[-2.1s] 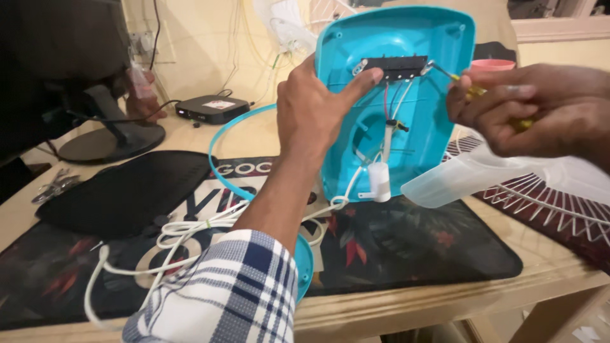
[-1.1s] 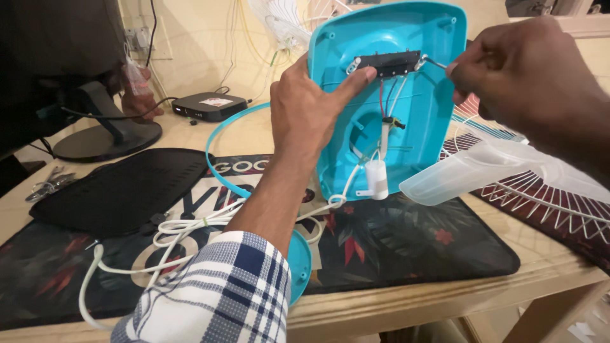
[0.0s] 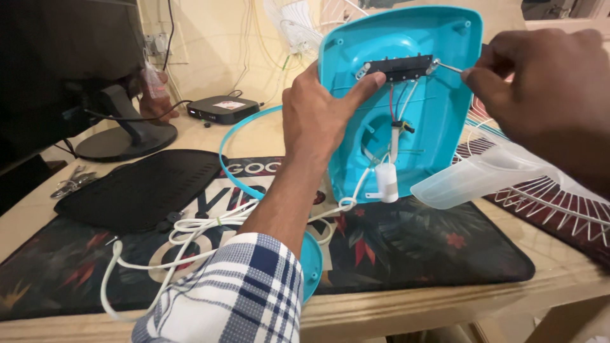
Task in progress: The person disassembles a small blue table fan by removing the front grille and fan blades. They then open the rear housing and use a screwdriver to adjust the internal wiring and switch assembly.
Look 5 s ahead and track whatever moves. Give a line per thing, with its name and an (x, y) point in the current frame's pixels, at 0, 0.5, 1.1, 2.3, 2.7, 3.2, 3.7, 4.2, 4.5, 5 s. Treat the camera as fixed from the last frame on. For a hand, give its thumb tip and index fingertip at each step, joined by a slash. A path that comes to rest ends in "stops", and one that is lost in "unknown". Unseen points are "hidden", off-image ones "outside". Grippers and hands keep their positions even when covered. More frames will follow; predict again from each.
yellow-handled screwdriver: (457, 71) (486, 95) (481, 102) (404, 152) (347, 181) (336, 191) (340, 198) (341, 202) (346, 204) (350, 211)
left hand: (383, 80)/(352, 73) (384, 82)/(351, 76) (386, 81)/(352, 76) (312, 144)/(310, 128) (162, 184)/(161, 172) (126, 216)/(130, 200) (216, 208)/(225, 203) (233, 207)/(245, 201) (241, 211)/(243, 206) (234, 213)/(243, 204)
right hand: (472, 74)/(487, 87) (465, 72)/(474, 95) (472, 79)/(471, 98) (408, 156)/(403, 144) (354, 186)/(348, 174) (338, 196)/(334, 189) (347, 207)/(344, 196) (348, 206)/(347, 203) (351, 209)/(346, 207) (358, 213)/(353, 216)

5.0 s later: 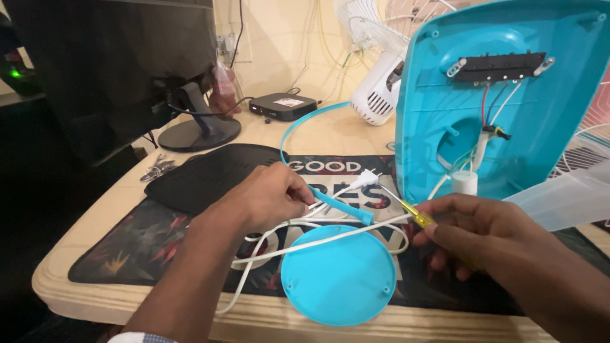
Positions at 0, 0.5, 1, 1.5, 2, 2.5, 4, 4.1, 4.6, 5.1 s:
yellow-handled screwdriver: (423, 220) (426, 224) (427, 222) (428, 224) (427, 224) (429, 225) (471, 195) (483, 182) (508, 160) (530, 150)
small metal screw: hidden hidden hidden hidden hidden hidden hidden hidden (481, 154) (493, 147)
left hand: (300, 210)/(309, 202) (286, 202)/(303, 194) (292, 199)/(302, 193) (302, 206)/(311, 202) (284, 191)/(286, 184) (290, 203)/(289, 194) (396, 162)/(401, 161) (410, 153)/(414, 154) (465, 153)/(476, 155) (489, 151)/(491, 150)
right hand: (433, 223)/(425, 226) (438, 230)/(431, 224) (436, 230)/(428, 224) (438, 231)/(429, 225) (436, 233)/(428, 225) (440, 232)/(429, 224) (462, 203)/(450, 198) (471, 192)/(458, 191) (496, 165)/(473, 173) (518, 153)/(495, 163)

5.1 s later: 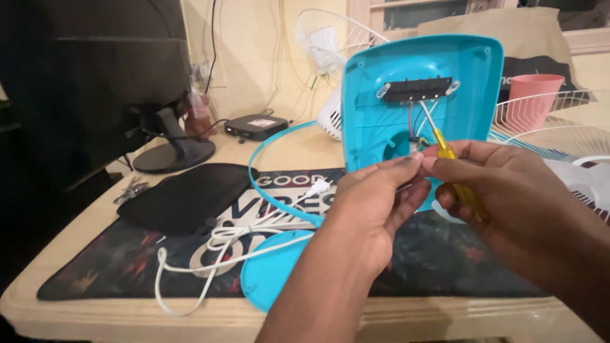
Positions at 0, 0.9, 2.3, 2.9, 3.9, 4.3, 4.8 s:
yellow-handled screwdriver: (448, 157) (458, 114) (414, 91) (407, 95) (407, 95) (395, 99) (398, 93)
small metal screw: (419, 156) hidden (386, 97) hidden hidden hidden hidden
left hand: (414, 160)/(418, 159) (369, 119)/(324, 85) (385, 98)/(371, 92) (384, 102)/(370, 94) (388, 101)/(371, 96) (379, 112)/(367, 94) (377, 118)/(365, 90)
right hand: (437, 160)/(426, 170) (441, 118)/(436, 121) (388, 100)/(394, 100) (387, 96)/(404, 98) (389, 101)/(404, 95) (389, 101)/(399, 91) (392, 96)/(408, 95)

